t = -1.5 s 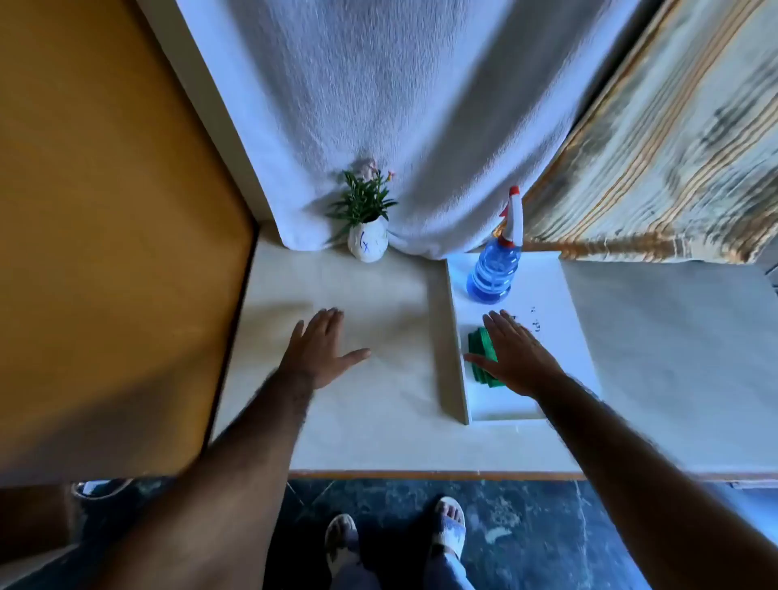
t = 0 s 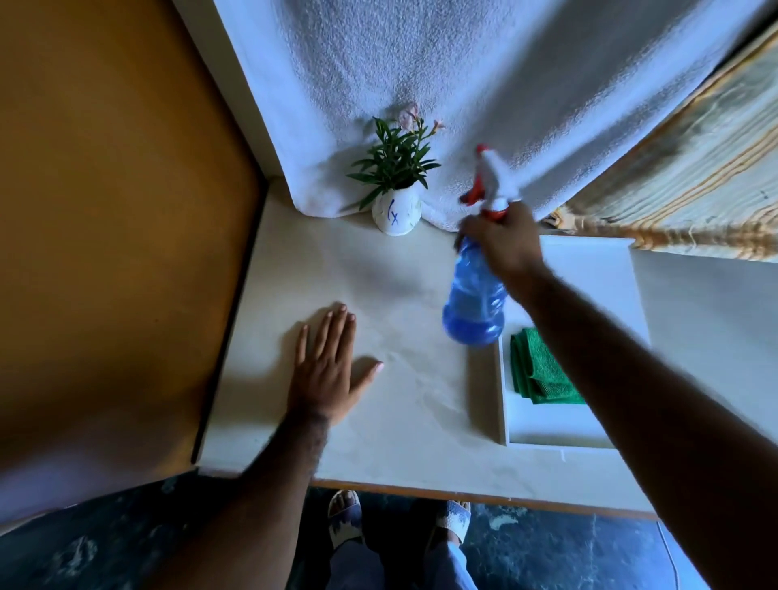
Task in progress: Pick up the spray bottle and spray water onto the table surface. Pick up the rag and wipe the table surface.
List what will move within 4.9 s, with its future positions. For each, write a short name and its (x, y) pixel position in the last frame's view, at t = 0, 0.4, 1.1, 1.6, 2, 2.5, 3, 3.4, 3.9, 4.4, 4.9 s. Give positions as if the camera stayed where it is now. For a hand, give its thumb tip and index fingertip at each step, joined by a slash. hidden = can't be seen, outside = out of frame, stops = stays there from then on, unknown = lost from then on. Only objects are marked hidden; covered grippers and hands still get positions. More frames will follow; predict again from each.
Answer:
blue spray bottle with white and red nozzle: (481, 265) (433, 303) (440, 297) (562, 219) (572, 252) stops
green folded rag: (545, 369) (545, 369) (545, 369) (545, 369) (545, 369) (545, 369) (547, 360) (480, 315) (372, 223) (373, 244) (371, 216)
right hand: (463, 231)/(461, 213) (403, 253)/(409, 262) (423, 242)/(420, 257) (564, 192)/(568, 164) (579, 226)/(571, 222) (554, 301)/(601, 283) (565, 384)/(547, 341) (496, 324)/(478, 301) (394, 239)/(372, 227) (401, 253)/(372, 250) (387, 232)/(370, 232)

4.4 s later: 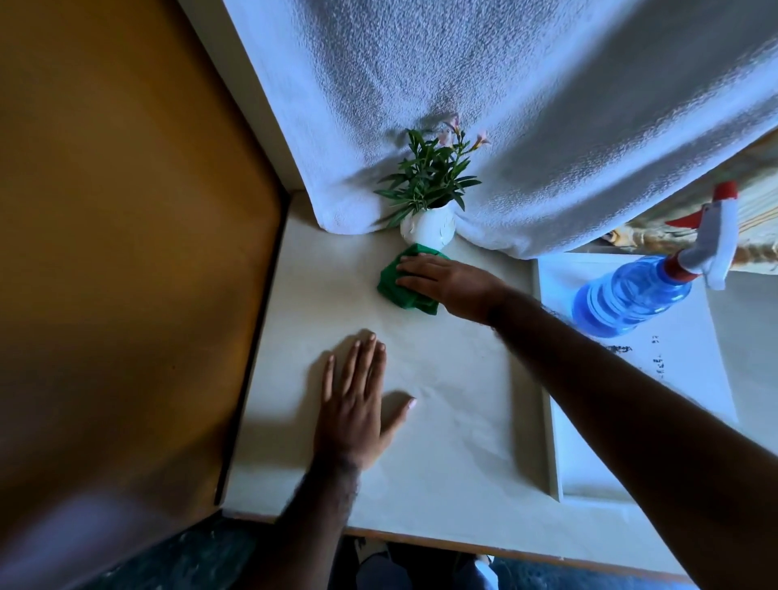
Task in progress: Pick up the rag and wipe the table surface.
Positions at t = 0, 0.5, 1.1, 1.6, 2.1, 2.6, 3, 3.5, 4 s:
green folded rag: (410, 279) (410, 249) (411, 260) (425, 272) (420, 251) (413, 286) (430, 257) (423, 285) (454, 311)
right hand: (436, 278)/(404, 274) (422, 256)/(403, 255) (414, 273)/(398, 271) (432, 284)/(414, 277) (423, 259)/(409, 255) (425, 292)/(403, 283) (435, 266)/(421, 264) (432, 298)/(416, 283) (485, 298)/(447, 269)

